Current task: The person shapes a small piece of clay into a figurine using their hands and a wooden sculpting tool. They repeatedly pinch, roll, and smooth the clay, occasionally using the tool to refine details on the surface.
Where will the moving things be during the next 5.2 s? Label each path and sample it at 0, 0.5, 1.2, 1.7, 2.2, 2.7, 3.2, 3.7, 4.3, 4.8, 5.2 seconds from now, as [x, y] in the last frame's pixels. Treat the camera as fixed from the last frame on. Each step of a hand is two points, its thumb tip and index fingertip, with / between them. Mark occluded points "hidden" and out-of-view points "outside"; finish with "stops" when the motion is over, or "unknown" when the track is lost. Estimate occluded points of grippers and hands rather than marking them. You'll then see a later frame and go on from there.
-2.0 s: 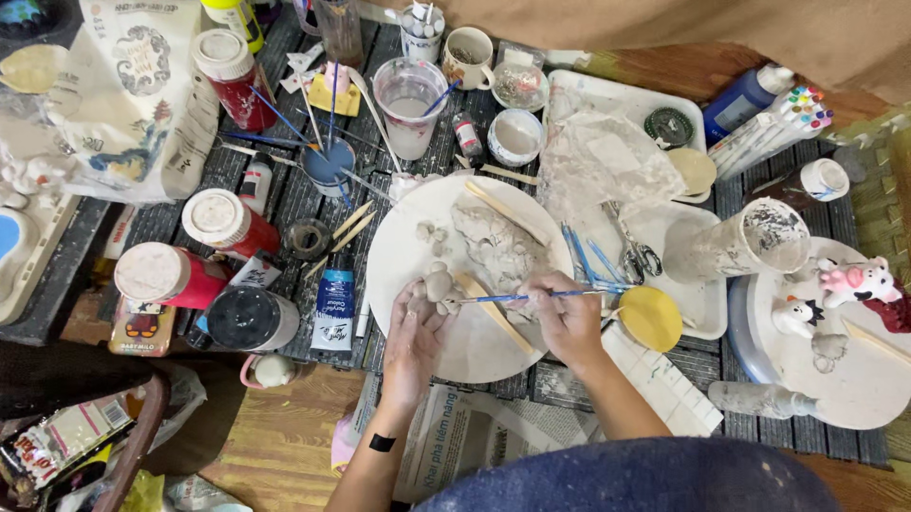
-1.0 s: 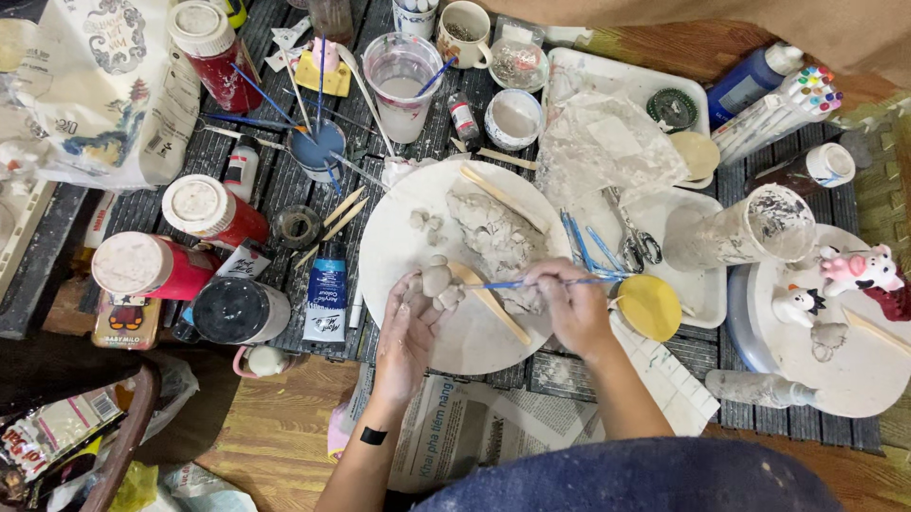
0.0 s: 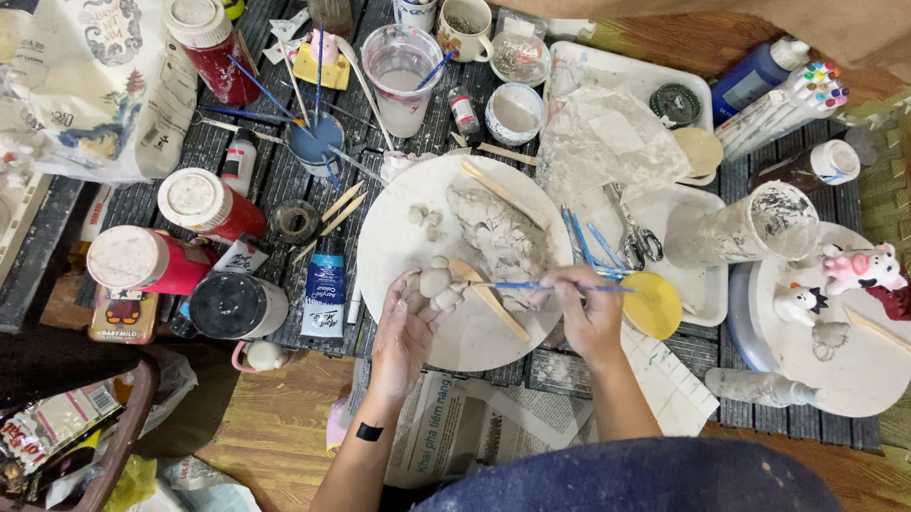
thin blue paintbrush: [548, 287] [514, 340] [524, 323] [531, 312] [535, 305] [525, 321] [539, 299] [547, 340] [558, 306] [536, 308] [530, 330]
left hand: [400, 300]/[418, 268] [408, 302]/[417, 268] [414, 305]/[417, 269] stops
right hand: [556, 282]/[544, 282] [502, 347]/[507, 334] [532, 314]/[522, 316] [540, 301]/[529, 299] [535, 298]/[528, 296] [518, 313]/[520, 311] [549, 288]/[533, 292] [544, 322]/[528, 325] [568, 301]/[549, 304] [555, 297]/[538, 300] [543, 320]/[529, 326]

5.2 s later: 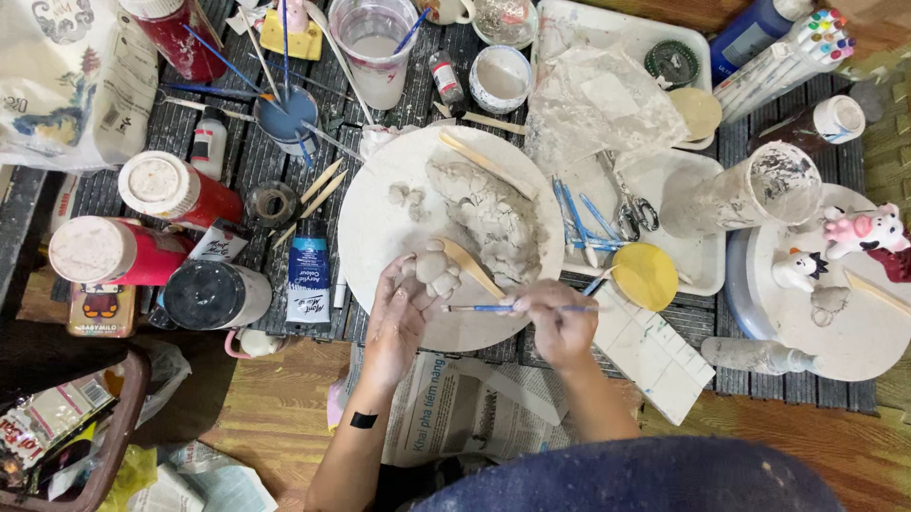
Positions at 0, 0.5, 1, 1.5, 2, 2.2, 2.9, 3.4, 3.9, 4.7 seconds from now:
thin blue paintbrush: [521, 309] [561, 305] [509, 312] [496, 318] [497, 313] [501, 319] [492, 302] [496, 310] [504, 306] [509, 306]
left hand: [403, 289]/[412, 254] [407, 292]/[413, 257] [436, 301]/[412, 268] [443, 299]/[418, 259] stops
right hand: [534, 298]/[520, 305] [573, 296]/[557, 299] [466, 309]/[493, 320] [458, 301]/[478, 295] [462, 298]/[475, 300] [467, 308]/[484, 319] [456, 304]/[475, 274] [459, 309]/[468, 276] [460, 307]/[479, 287] [467, 302]/[501, 298]

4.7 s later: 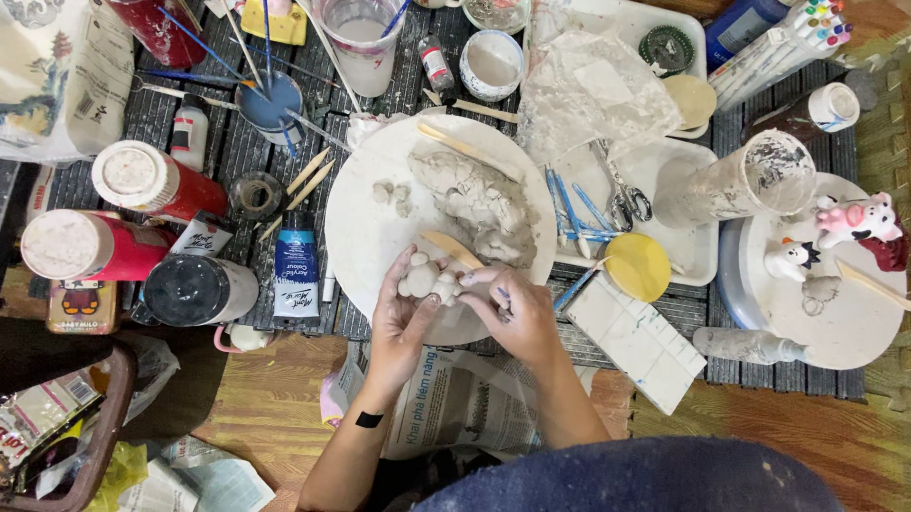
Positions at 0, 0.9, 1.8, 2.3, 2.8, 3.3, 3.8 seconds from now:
small grey clay figurine: [428, 282] [412, 272] [434, 278] stops
thin blue paintbrush: [504, 300] [518, 308] [531, 309] [527, 308] [501, 321] [540, 282] [383, 2]
left hand: [436, 299]/[413, 247] [402, 293]/[387, 246] [389, 294]/[424, 254] [413, 298]/[433, 260] [410, 300]/[428, 259] [404, 294]/[423, 254] [390, 276]/[426, 249]
right hand: [462, 296]/[496, 292] [497, 318]/[505, 328] [512, 306]/[515, 300] [497, 296]/[497, 287] [500, 313]/[494, 311] [546, 274]/[545, 271] [364, 15]/[397, 5]

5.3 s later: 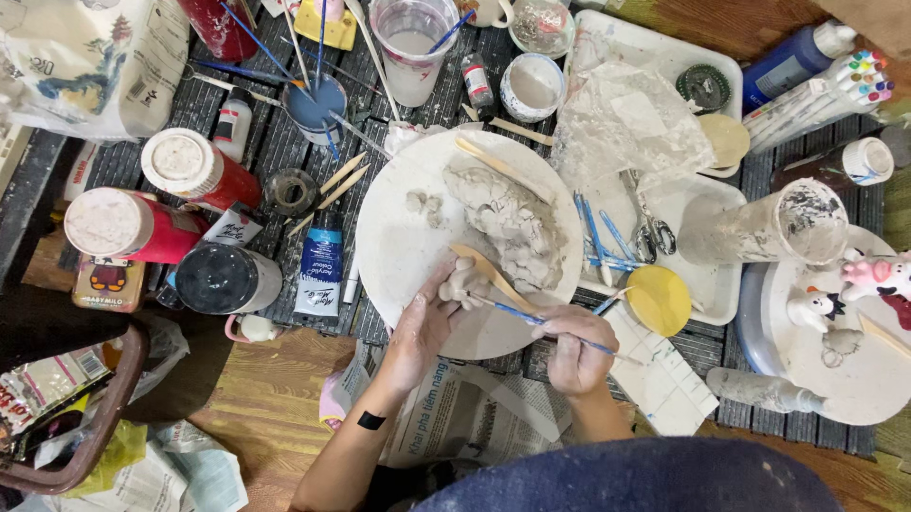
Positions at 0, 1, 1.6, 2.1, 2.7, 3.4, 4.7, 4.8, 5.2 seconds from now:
small grey clay figurine: [464, 284] [466, 287] [464, 285] [461, 287] [461, 291] [464, 286] [467, 292] [467, 291] [479, 296]
thin blue paintbrush: [552, 327] [550, 303] [539, 333] [532, 336] [533, 338] [563, 331] [509, 274] [506, 274] [527, 271]
left hand: [419, 293]/[454, 261] [444, 301]/[460, 268] [441, 301]/[454, 266] [438, 300]/[453, 266] [432, 296]/[454, 266] [438, 295]/[456, 263] [441, 297]/[446, 254] [440, 296]/[444, 253] [447, 319]/[452, 266]
right hand: [564, 327]/[546, 324] [571, 302]/[558, 297] [543, 327]/[535, 329] [539, 330]/[527, 327] [535, 329]/[530, 330] [556, 312]/[552, 313] [461, 318]/[501, 311] [458, 315]/[497, 309] [473, 318]/[515, 310]

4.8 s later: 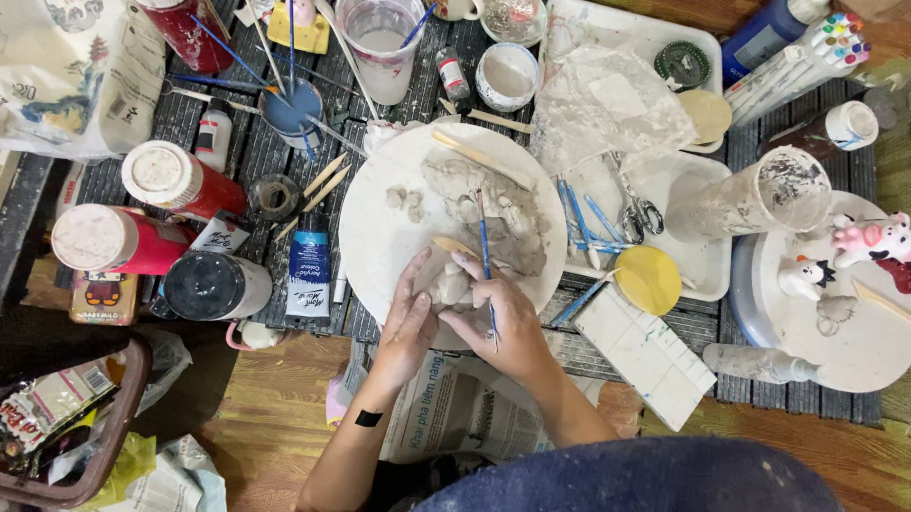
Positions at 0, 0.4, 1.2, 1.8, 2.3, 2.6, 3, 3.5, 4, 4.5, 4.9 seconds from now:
small grey clay figurine: [451, 287] [462, 291] [471, 293] [470, 300] [457, 304] [444, 296] [443, 295] [446, 301] stops
thin blue paintbrush: [487, 267] [508, 264] [540, 261] [547, 259] [580, 306] [542, 360] [525, 360] [538, 304] [541, 289] [439, 47] [412, 19]
left hand: [425, 294]/[428, 252] [432, 316]/[435, 264] [474, 327]/[453, 288] [475, 329]/[453, 293] [470, 329]/[440, 298] [462, 319]/[427, 294] [457, 317]/[423, 293] [463, 317]/[431, 299] [463, 317]/[432, 299] [464, 320]/[433, 298] [465, 319]/[439, 290]
right hand: [443, 312]/[480, 302] [459, 313]/[498, 302] [498, 310]/[531, 307] [499, 308]/[533, 309] [613, 343]/[581, 319] [554, 378]/[539, 365] [545, 379]/[524, 371] [560, 296]/[539, 307] [571, 275]/[550, 290] [455, 46]/[467, 37] outside

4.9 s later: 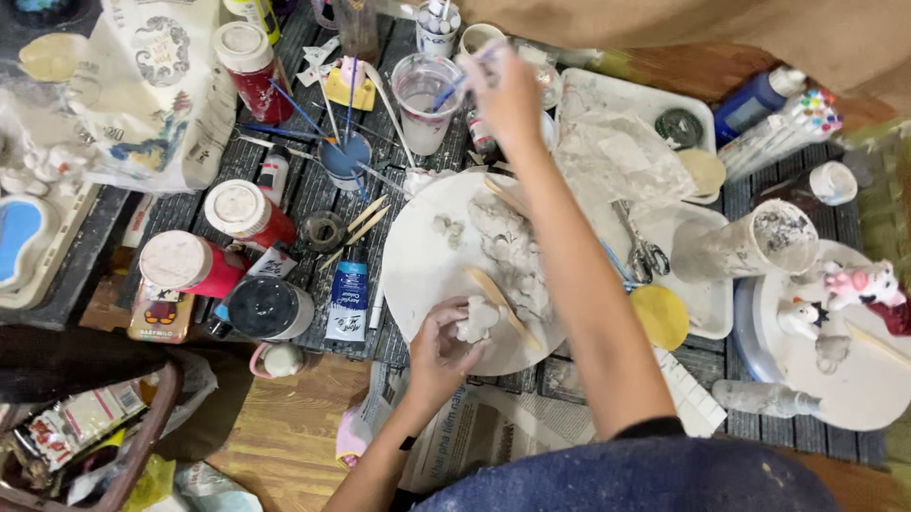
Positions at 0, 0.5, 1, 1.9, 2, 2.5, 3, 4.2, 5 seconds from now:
thin blue paintbrush: [458, 85] [567, 283] [551, 296] [571, 300] [545, 317] [543, 300] [582, 289] [569, 323] [519, 283]
left hand: [488, 343]/[467, 312] [486, 337]/[463, 309] [487, 336]/[465, 310] [487, 336]/[466, 308] [486, 336]/[469, 309] [486, 336]/[468, 309] [485, 335]/[466, 307] [481, 336]/[455, 299] [438, 321]/[479, 324]
right hand: [459, 54]/[472, 63] [602, 270]/[590, 272] [575, 289]/[568, 288] [600, 289]/[591, 292] [573, 312]/[562, 317] [569, 289]/[556, 291] [613, 276]/[599, 280] [594, 319]/[576, 320] [495, 331]/[521, 322]

